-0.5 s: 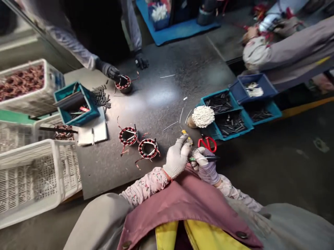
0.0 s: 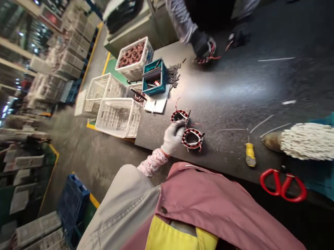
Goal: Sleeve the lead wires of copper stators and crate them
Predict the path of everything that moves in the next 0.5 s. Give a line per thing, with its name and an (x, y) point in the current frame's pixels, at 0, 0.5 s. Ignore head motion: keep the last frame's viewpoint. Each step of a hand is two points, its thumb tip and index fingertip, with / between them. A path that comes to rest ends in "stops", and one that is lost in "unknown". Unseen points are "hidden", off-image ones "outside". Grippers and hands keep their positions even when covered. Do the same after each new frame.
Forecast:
left hand: (185, 129)/(186, 124) (177, 125)/(184, 121)

